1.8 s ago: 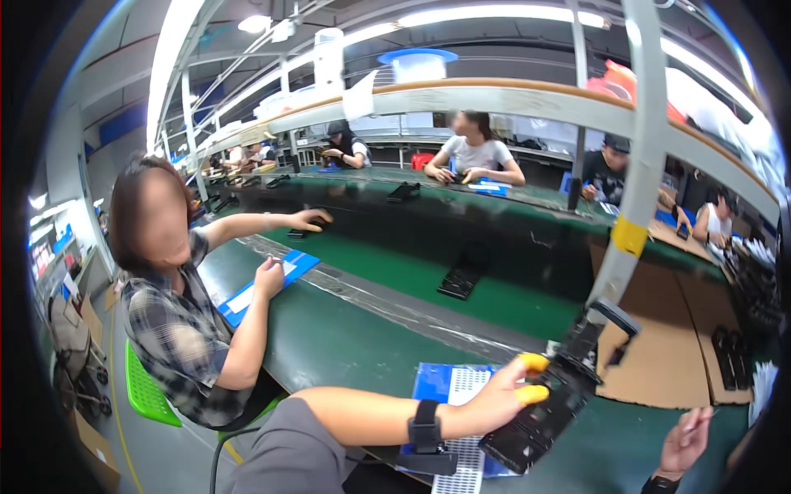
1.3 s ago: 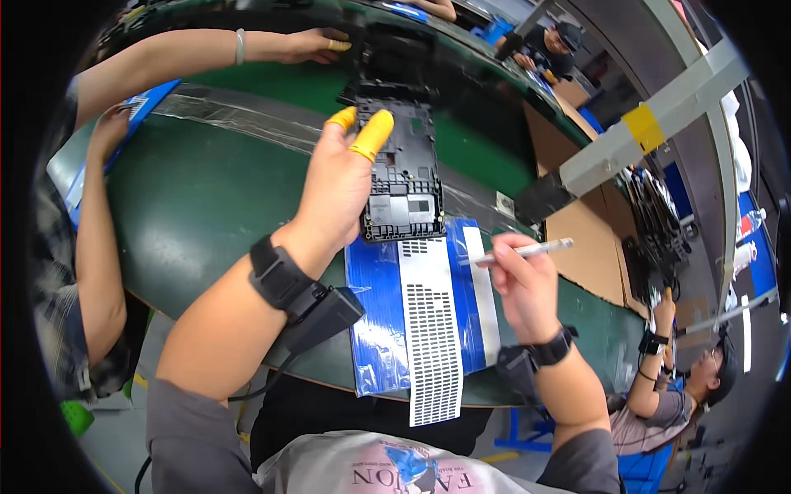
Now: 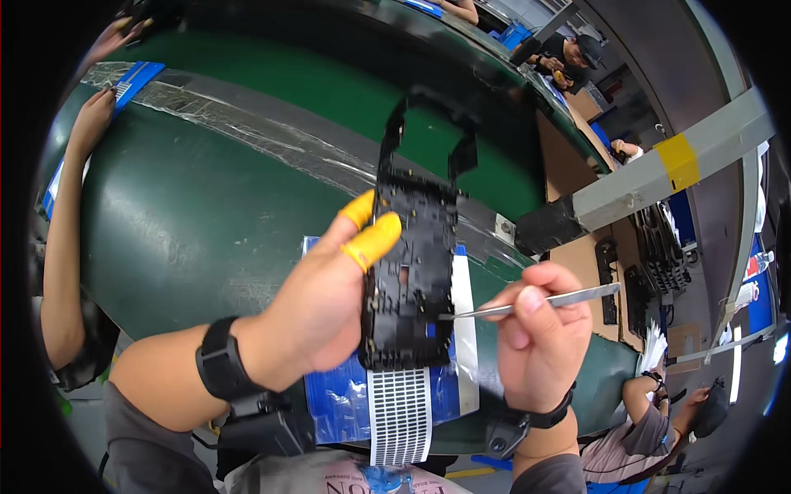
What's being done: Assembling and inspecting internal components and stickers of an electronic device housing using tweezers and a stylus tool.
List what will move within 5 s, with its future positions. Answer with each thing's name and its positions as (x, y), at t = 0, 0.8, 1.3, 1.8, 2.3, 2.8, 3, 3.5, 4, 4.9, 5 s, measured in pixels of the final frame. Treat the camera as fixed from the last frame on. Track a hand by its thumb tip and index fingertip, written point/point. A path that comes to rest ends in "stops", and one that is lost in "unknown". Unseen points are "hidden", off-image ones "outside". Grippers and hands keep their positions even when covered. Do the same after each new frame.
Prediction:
black plastic device housing: (414, 247) (428, 258) (431, 246) (363, 147) (363, 165) (446, 262) (447, 262) (445, 260) (431, 260) (323, 81) (316, 70)
metal tweezers: (534, 303) (499, 305) (516, 302) (478, 269) (482, 267) (515, 296) (512, 294) (510, 291) (507, 288) (610, 379) (602, 387)
left hand: (396, 220)/(412, 199) (402, 220)/(413, 193) (424, 320)/(425, 183) (328, 126)/(339, 84) (344, 142)/(351, 112) (422, 244)/(433, 202) (422, 244)/(431, 200) (424, 246)/(430, 202) (423, 248)/(426, 200) (448, 158)/(455, 151) (510, 288)/(521, 282)
right hand: (526, 299)/(527, 269) (479, 306)/(479, 277) (505, 300)/(507, 268) (456, 260)/(454, 248) (468, 258)/(464, 244) (503, 293)/(499, 260) (501, 292)/(496, 261) (498, 288)/(493, 258) (485, 287)/(484, 255) (605, 374)/(601, 360) (598, 382)/(596, 369)

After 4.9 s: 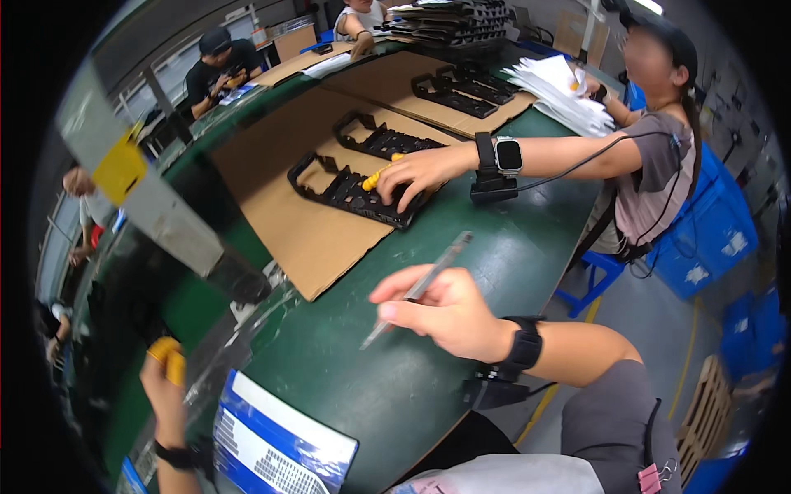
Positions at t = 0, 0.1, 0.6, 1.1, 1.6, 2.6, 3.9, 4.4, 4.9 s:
black plastic device housing: (356, 194) (356, 194) (372, 195) (168, 430) (150, 445) (166, 447) (142, 454) (145, 460) (187, 454)
metal tweezers: (418, 289) (442, 290) (438, 280) (305, 376) (242, 390) (219, 415) (211, 382) (236, 384) (207, 423)
left hand: (178, 356)/(176, 345) (259, 365)/(257, 352) (351, 190)/(345, 194) (160, 411)/(157, 396) (149, 434)/(146, 420) (169, 435)/(163, 414) (167, 452)/(132, 423) (138, 461)/(130, 439) (185, 444)/(185, 419)
right hand: (386, 313)/(372, 299) (414, 307)/(401, 293) (416, 291)/(406, 283) (291, 385)/(286, 379) (237, 405)/(233, 400) (217, 423)/(209, 411) (206, 390)/(205, 380) (233, 400)/(230, 393) (206, 429)/(196, 410)

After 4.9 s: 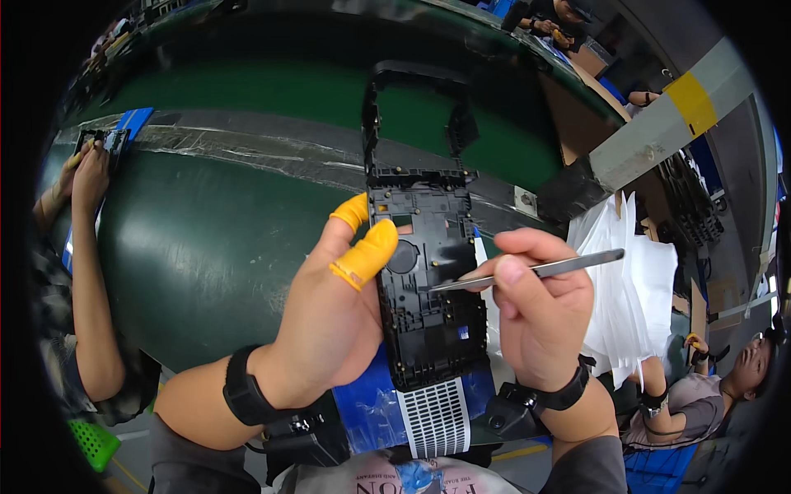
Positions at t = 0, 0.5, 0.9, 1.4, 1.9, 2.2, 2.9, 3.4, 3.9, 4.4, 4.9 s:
black plastic device housing: (424, 253) (417, 250) (410, 248) (644, 305) (653, 321) (687, 350) (753, 341) hidden (327, 15) outside outside
metal tweezers: (529, 272) (516, 268) (516, 271) (697, 368) hidden hidden hidden hidden (571, 246) (575, 303) (573, 365)
stack of white foam sheets: (624, 287) (624, 287) (624, 287) (624, 287) (624, 287) (600, 297) (705, 392) outside (293, 43) (278, 40) (278, 40)
right hand: (513, 273)/(508, 235) (493, 270)/(487, 237) (489, 272)/(483, 239) (710, 368)/(703, 334) (712, 386)/(703, 378) (655, 318)/(646, 335) (720, 392)/(704, 358) (574, 78)/(485, 38) (555, 290)/(544, 270) (647, 283)/(657, 279) (658, 275)/(654, 287)

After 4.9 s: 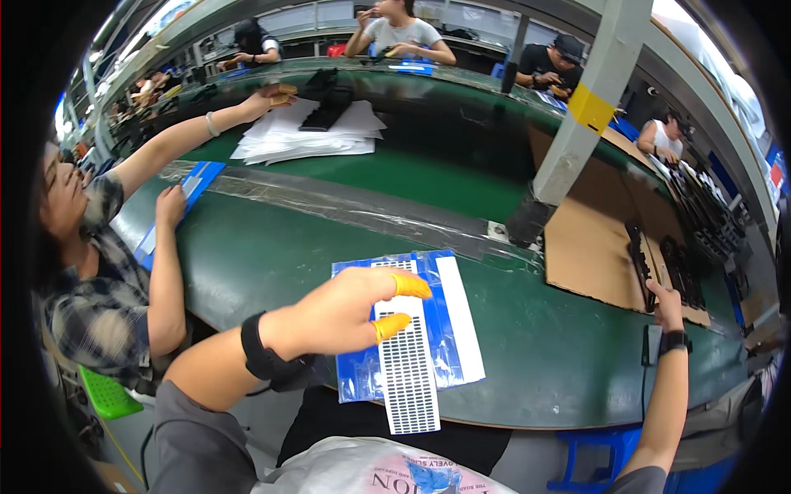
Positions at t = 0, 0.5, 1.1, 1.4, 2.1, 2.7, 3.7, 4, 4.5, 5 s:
black plastic device housing: (640, 263) (469, 274) (353, 183) (361, 198) (366, 204) (420, 255) (417, 253) (414, 253) (383, 195) (358, 199)
metal tweezers: (507, 327) (504, 377) (447, 287) (449, 291) (458, 287) (474, 280) (473, 279) (478, 280) (492, 268) (456, 292)
left hand: (404, 319)/(425, 294) (495, 321)/(490, 285) (332, 179)/(332, 169) (337, 183)/(342, 175) (347, 196)/(353, 184) (394, 238)/(413, 229) (390, 237)/(412, 229) (403, 263)/(408, 229) (384, 224)/(367, 170) (325, 183)/(342, 175)
right hand: (652, 282)/(652, 296) (482, 378)/(533, 323) (422, 284)/(416, 282) (425, 294)/(424, 290) (436, 289)/(434, 280) (452, 281)/(449, 268) (449, 278)/(447, 265) (449, 283)/(448, 267) (475, 264)/(472, 259) (432, 295)/(430, 290)

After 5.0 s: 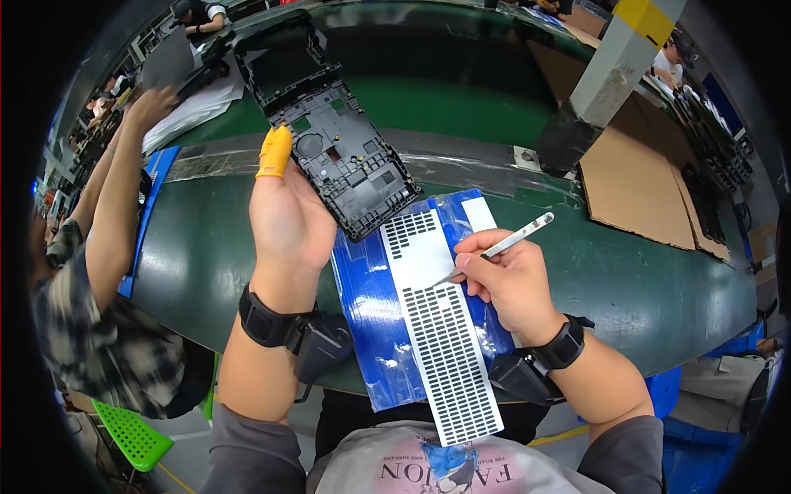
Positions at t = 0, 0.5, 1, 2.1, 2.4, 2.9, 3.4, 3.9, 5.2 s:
black plastic device housing: (337, 142) (368, 167) (445, 236) (440, 236) (364, 181) (362, 95) (338, 85) stops
metal tweezers: (494, 249) (506, 247) (533, 237) (535, 238) (524, 199) (520, 172) (498, 174) (515, 194) (523, 203)
left hand: (285, 132)/(307, 115) (333, 149)/(342, 130) (408, 201)/(432, 182) (438, 249)/(427, 184) (391, 193)/(393, 146) (363, 88)/(370, 81) (328, 144)/(330, 131) (354, 162)/(356, 147) (401, 199)/(406, 157)
right hand: (463, 257)/(458, 249) (480, 254)/(471, 239) (501, 240)/(492, 219) (494, 241)/(488, 221) (503, 191)/(490, 183) (504, 166)/(501, 171) (476, 175)/(476, 176) (495, 189)/(492, 194) (506, 197)/(497, 199)

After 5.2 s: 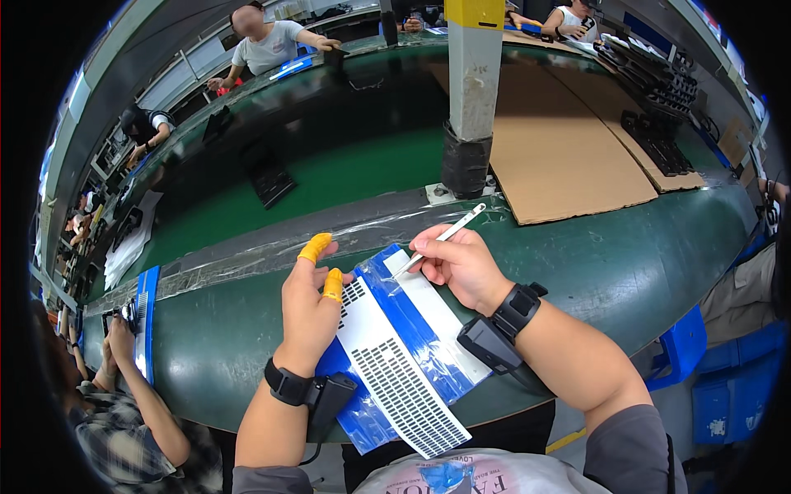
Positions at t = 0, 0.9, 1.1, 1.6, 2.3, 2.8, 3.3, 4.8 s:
metal tweezers: (440, 240) (489, 192) (487, 192) (449, 220) (473, 204) (452, 209) stops
left hand: (335, 274)/(327, 239) (359, 285)/(350, 257) (358, 288)/(348, 252) (355, 284)/(349, 253) (355, 284)/(349, 254) (354, 284)/(350, 255) (353, 283)/(349, 255) (356, 289)/(347, 255)
right hand: (422, 241)/(416, 246) (464, 184)/(456, 184) (463, 186)/(458, 187) (427, 225)/(422, 227) (472, 191)/(464, 197) (463, 194)/(454, 203) stops

